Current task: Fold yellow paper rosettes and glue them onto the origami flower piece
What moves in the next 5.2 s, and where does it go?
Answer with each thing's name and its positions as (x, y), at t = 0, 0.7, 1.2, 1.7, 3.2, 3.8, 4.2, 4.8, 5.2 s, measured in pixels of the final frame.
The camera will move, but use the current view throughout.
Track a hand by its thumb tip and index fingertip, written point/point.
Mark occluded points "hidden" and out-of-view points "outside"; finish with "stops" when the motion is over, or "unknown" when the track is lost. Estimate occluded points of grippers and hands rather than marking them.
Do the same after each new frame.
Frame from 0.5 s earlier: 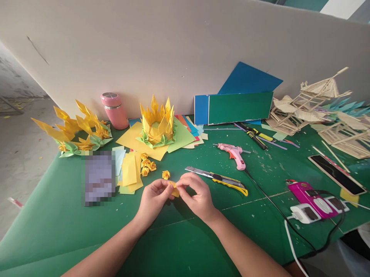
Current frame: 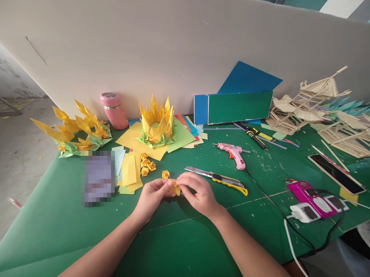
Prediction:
yellow paper rosette: (175, 188) (175, 190) (172, 189) (173, 194) (180, 191) (180, 191) (179, 194) (181, 196) (180, 196)
left hand: (176, 182)/(176, 186) (178, 185)/(174, 186) (181, 189)/(173, 182) (181, 191)/(173, 185) (179, 190)/(174, 190) (178, 189)/(177, 189) (176, 190)/(176, 192) (178, 192)/(176, 197) (178, 197)/(175, 198)
right hand: (183, 184)/(176, 187) (178, 185)/(180, 186) (179, 186)/(176, 189) (177, 188)/(176, 191) (179, 186)/(176, 189) (179, 185)/(178, 186) (179, 188)/(176, 189) (180, 190)/(181, 193) (182, 192)/(183, 193)

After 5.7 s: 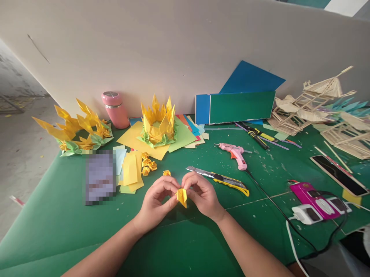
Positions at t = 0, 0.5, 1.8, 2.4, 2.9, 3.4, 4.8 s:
left hand: (179, 195)/(179, 196) (179, 194)/(177, 193) (182, 192)/(178, 189) (180, 190)/(183, 187) (184, 190)/(180, 188) (183, 190)/(178, 191) (185, 194)/(180, 195)
right hand: (185, 189)/(186, 193) (183, 191)/(185, 190) (179, 196)/(181, 187) (181, 186)/(183, 187) (180, 193)/(187, 191) (183, 186)/(183, 191) (182, 192)/(186, 193)

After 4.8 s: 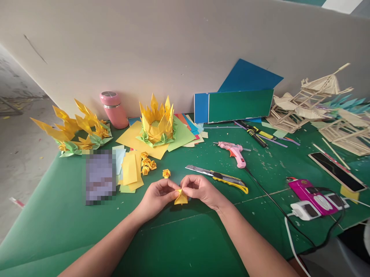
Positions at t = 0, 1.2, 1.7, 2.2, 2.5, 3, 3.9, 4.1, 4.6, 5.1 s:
yellow paper rosette: (181, 198) (180, 194) (178, 188) (177, 187) (179, 188) (180, 190) (177, 188) (175, 184) (168, 177) (172, 179)
left hand: (184, 192)/(179, 194) (184, 190)/(178, 190) (179, 183)/(176, 184) (179, 183)/(175, 184) (180, 186)/(177, 187) (182, 188)/(176, 191) (181, 188)/(177, 187) (178, 183)/(173, 184) (166, 180)/(164, 180) (166, 184)/(166, 187)
right hand: (181, 191)/(185, 191) (179, 193)/(183, 191) (180, 183)/(178, 185) (175, 192)/(180, 185) (176, 192)/(182, 185) (176, 194)/(182, 184) (177, 188)/(179, 185) (177, 183)/(180, 177) (173, 186)/(174, 187) (176, 183)/(178, 184)

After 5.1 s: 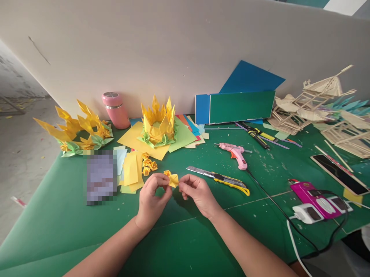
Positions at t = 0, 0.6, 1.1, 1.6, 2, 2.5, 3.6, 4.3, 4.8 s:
yellow paper rosette: (173, 180) (177, 181) (174, 189) (178, 182) (177, 183) (177, 184) (179, 186) (178, 191) (182, 214)
yellow paper rosette: (167, 173) (167, 173) (167, 173) (167, 173) (167, 173) (167, 173) (168, 176) (182, 192) (191, 204)
left hand: (167, 185)/(168, 188) (177, 183)/(173, 181) (178, 181)/(171, 185) (180, 189)/(179, 179) (178, 187)/(177, 182) (177, 185)/(178, 181) (165, 174)/(170, 176) (178, 183)/(181, 177) (130, 176)/(133, 170)
right hand: (177, 184)/(180, 185) (184, 181)/(181, 187) (182, 190)/(176, 194) (184, 183)/(185, 186) (183, 184)/(183, 189) (184, 184)/(183, 192) (186, 185)/(187, 197) (224, 157)/(218, 155) (234, 161)/(233, 162)

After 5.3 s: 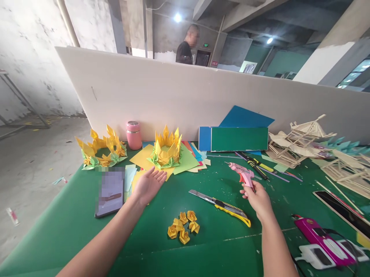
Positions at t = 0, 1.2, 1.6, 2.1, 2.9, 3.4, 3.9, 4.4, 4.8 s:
yellow and green origami flower crown: (166, 151) (166, 137) (164, 156) (163, 164) (159, 174) (162, 177) stops
pink hot glue gun: (243, 174) (237, 177) (230, 181) (207, 194) (202, 202) (206, 203) (211, 201) (224, 182) (216, 187)
left hand: (155, 168)/(158, 167) (156, 140)/(159, 137) (175, 169)/(169, 162) (163, 174)/(170, 166) (158, 180)/(166, 184) (161, 191)/(164, 203) (162, 186)/(171, 189) (161, 184)/(166, 179) (163, 186)/(168, 180)
right hand: (243, 185)/(242, 183) (235, 181)/(232, 181) (225, 190)/(220, 195) (205, 202)/(201, 196) (203, 209)/(203, 210) (208, 210)/(207, 211) (212, 208)/(209, 208) (224, 185)/(225, 187) (217, 185)/(222, 195)

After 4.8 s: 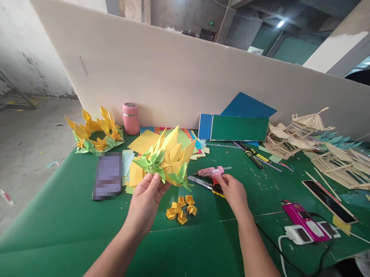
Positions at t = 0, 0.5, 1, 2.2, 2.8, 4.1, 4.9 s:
yellow paper rosette: (189, 200) (189, 200) (188, 198) (176, 179) (173, 180) (174, 186) (172, 188)
yellow and green origami flower crown: (165, 160) (166, 161) (167, 161) (170, 161) stops
left hand: (163, 171)/(167, 165) (164, 173)/(168, 168) (166, 174)/(170, 169) (174, 185)/(176, 171) (177, 186)/(178, 180) stops
right hand: (215, 172)/(218, 182) (192, 199)/(195, 207) (197, 194)/(196, 201) (184, 177)/(187, 187) (180, 184)/(185, 191) (184, 184)/(182, 192) (181, 181)/(179, 191)

